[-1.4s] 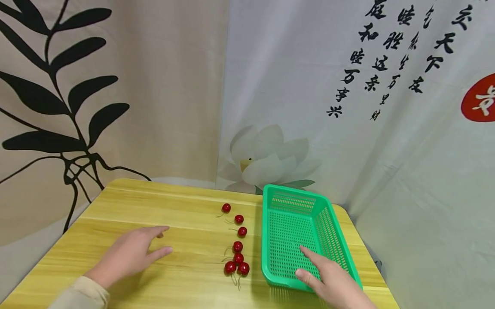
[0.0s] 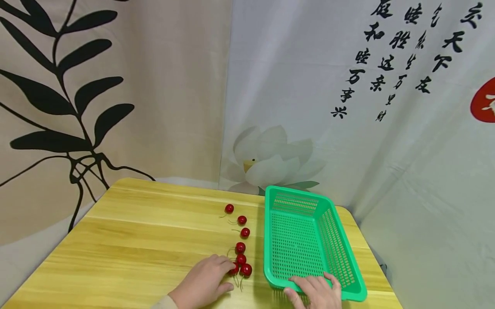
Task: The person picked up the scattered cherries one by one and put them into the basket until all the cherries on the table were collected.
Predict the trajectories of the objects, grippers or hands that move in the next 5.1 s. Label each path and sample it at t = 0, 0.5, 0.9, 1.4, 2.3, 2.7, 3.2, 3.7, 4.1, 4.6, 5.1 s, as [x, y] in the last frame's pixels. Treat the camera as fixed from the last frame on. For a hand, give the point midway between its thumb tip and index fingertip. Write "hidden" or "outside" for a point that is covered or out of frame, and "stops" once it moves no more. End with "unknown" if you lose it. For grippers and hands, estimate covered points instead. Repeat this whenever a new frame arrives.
green plastic basket: [306, 243] [305, 243] [305, 243] [305, 243] [304, 244] [302, 243] [297, 247] [296, 246] [301, 244] stops
red cherry: [234, 270] [236, 271] [237, 273] [232, 273] [225, 273] [221, 264] [218, 256] [220, 247] [223, 245] [229, 237] [253, 229]
left hand: [232, 278] [236, 276] [239, 278] [236, 280] [228, 275] [225, 266] [221, 256] [222, 248] [224, 246] [231, 238] [254, 231]
right hand: [283, 284] [283, 286] [282, 285] [282, 286] [282, 288] [281, 290] [274, 297] [278, 295] [282, 290] [288, 290] [287, 289]

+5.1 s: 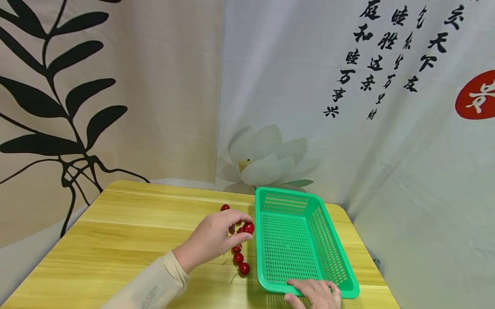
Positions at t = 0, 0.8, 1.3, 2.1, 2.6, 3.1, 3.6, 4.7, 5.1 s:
red cherry: [248, 228] [265, 235] [279, 247] [285, 256] [283, 262] [282, 265] hidden hidden hidden
left hand: [250, 230] [267, 239] [281, 249] [287, 261] [282, 268] [279, 268] [277, 263] stops

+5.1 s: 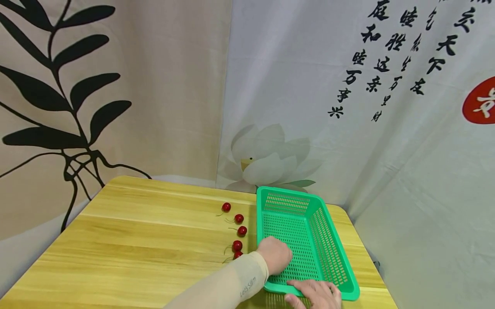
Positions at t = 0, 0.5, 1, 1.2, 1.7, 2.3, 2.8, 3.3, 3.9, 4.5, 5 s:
left hand: [278, 261] [280, 263] [288, 249] [280, 244] [237, 248] [216, 262] [237, 270] [245, 271] [247, 276] [242, 276] [240, 276]

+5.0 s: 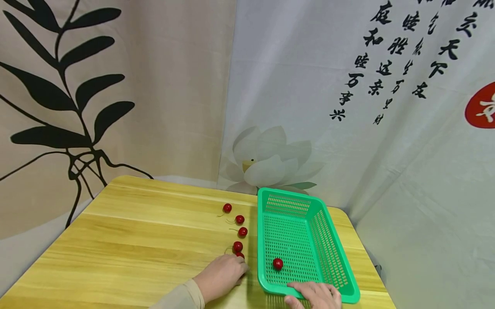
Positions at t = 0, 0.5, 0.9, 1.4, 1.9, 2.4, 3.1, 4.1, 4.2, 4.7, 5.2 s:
red cherry: hidden hidden [242, 272] [239, 265] [233, 255] [232, 250] [233, 242] [247, 236] [250, 236] [257, 234] [263, 230]
left hand: [239, 276] [238, 277] [240, 275] [240, 267] [236, 254] [234, 250] [235, 242] [249, 236] [251, 236] [259, 235] [264, 233]

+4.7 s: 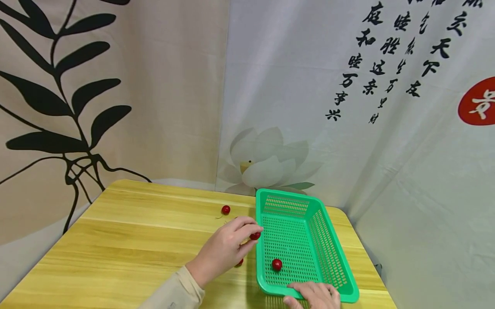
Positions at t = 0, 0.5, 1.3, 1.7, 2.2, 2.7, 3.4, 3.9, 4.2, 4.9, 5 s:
red cherry: [255, 234] [261, 230] [274, 228] [289, 235] [296, 240] [297, 252] [297, 261] [295, 263] [294, 264] hidden hidden
left hand: [257, 236] [262, 233] [275, 232] [291, 239] [297, 244] [297, 256] [297, 264] [293, 266] [290, 266] stops

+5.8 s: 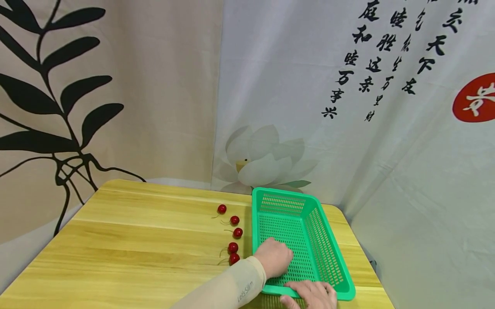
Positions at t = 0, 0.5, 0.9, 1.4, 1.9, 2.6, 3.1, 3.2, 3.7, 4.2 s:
left hand: [281, 267] [288, 267] [294, 260] [284, 234] [247, 237] [245, 254] [243, 261] [242, 262] [237, 265] [235, 268]

